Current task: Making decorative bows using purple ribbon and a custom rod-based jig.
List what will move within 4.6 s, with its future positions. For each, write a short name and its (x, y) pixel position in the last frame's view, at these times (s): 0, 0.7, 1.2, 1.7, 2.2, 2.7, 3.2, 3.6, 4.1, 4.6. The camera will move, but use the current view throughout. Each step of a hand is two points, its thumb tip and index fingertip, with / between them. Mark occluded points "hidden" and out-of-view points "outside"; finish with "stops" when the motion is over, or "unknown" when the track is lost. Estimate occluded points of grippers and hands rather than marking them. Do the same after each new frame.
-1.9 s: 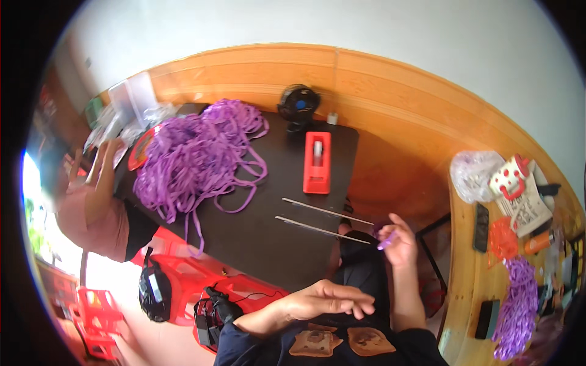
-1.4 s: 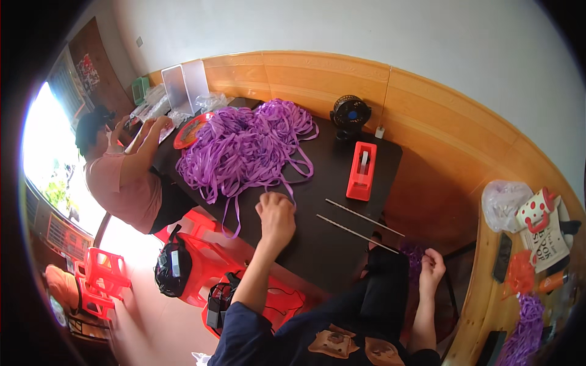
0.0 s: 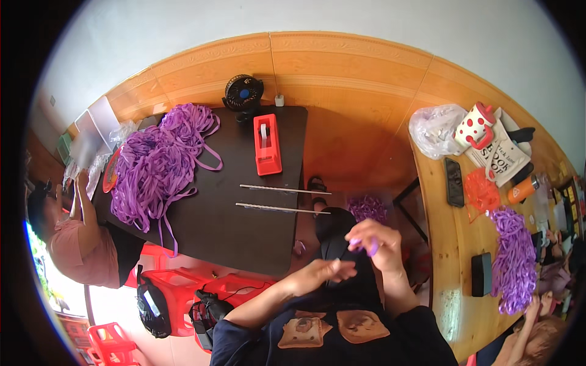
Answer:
purple ribbon loop: (364, 246) (337, 249) (335, 249) (331, 203) (310, 190) (314, 224) (308, 241) (306, 245) (308, 240) (310, 239)
left hand: (338, 266)/(353, 269) (342, 246)/(349, 244) (335, 251)/(343, 254) (331, 223)/(335, 221) (312, 212)/(315, 209) (319, 253)/(324, 251) (302, 274)/(311, 273) (291, 279)/(300, 279) (298, 278)/(300, 270) (299, 286)/(302, 275)
right hand: (367, 240)/(357, 239) (369, 262)/(362, 253) (347, 238)/(344, 235) (342, 188)/(340, 185) (315, 179)/(314, 176) (311, 237)/(311, 238) (312, 287)/(313, 289) (309, 271)/(314, 273) (311, 280)/(316, 279) (314, 278)/(318, 276)

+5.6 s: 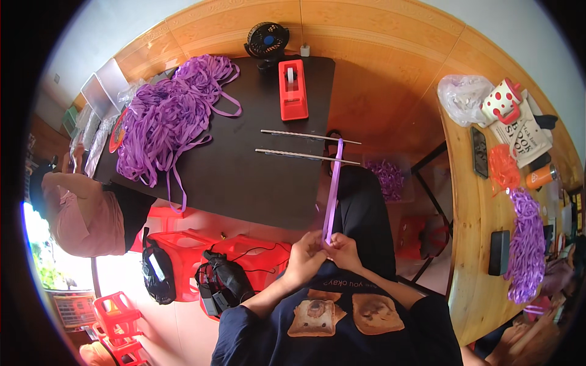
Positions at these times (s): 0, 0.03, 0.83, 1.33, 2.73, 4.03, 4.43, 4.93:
purple ribbon loop: (333, 192) (334, 192) (336, 197) (336, 199) (370, 241) (358, 241) (361, 237) (367, 190)
left hand: (323, 251)/(325, 233) (323, 250)/(325, 233) (332, 212)/(334, 211) (334, 218)/(334, 216) (351, 234)/(355, 235) (353, 239)/(358, 234) (351, 236)/(357, 239) (359, 190)/(362, 188)
right hand: (321, 245)/(326, 243) (321, 247)/(326, 246) (323, 254)/(332, 252) (322, 258)/(334, 257) (365, 233)/(366, 224) (364, 232)/(365, 226) (369, 225)/(367, 219) (371, 158)/(371, 151)

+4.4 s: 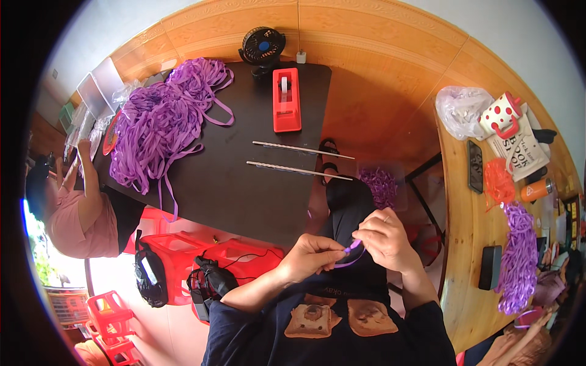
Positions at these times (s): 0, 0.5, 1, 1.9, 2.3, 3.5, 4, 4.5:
purple ribbon loop: (351, 253) (359, 205) (331, 165) (323, 208) (324, 205) (325, 211) (343, 208) (370, 228)
left hand: (341, 252)/(347, 255) (351, 204)/(354, 201) (330, 177)/(332, 173) (310, 246)/(319, 244) (304, 248)/(313, 244) (313, 253)/(315, 249) (346, 212)/(347, 212) (357, 197)/(362, 201)
right hand: (359, 242)/(357, 236) (364, 173)/(364, 165) (332, 147)/(334, 140) (315, 266)/(312, 266) (320, 254)/(320, 259) (315, 270)/(314, 269) (342, 268)/(346, 267) (392, 256)/(395, 251)

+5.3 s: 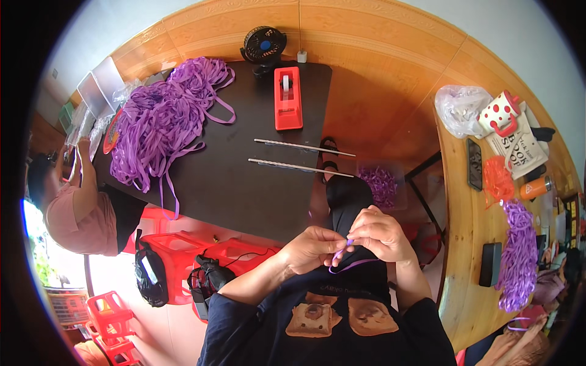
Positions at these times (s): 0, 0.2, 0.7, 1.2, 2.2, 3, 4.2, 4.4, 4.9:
purple ribbon loop: (345, 254) (345, 256) (349, 242) (357, 233) (332, 162) (325, 209) stops
left hand: (342, 242)/(349, 248) (341, 246)/(346, 251) (334, 238)/(337, 232) (350, 232)/(352, 231) (332, 174)/(331, 170) (321, 233)/(320, 229) (324, 229)/(324, 223) stops
right hand: (353, 245)/(352, 239) (353, 247)/(351, 242) (350, 237)/(351, 228) (367, 212)/(364, 206) (333, 155)/(328, 148) (320, 251)/(317, 253) (310, 270)/(310, 267) (308, 271)/(308, 269) (312, 269)/(323, 267)

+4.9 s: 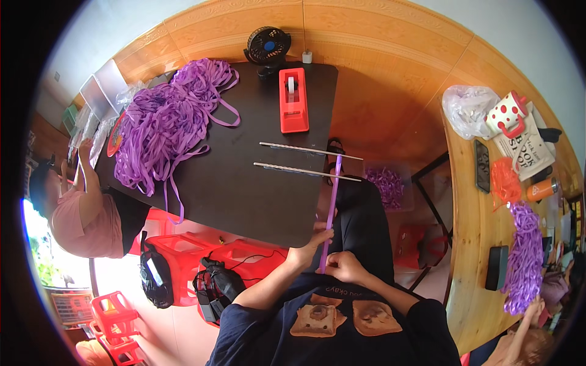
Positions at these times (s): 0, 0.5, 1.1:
right hand: (319, 272)/(330, 270) (347, 212)/(341, 205) (334, 224)/(333, 217)

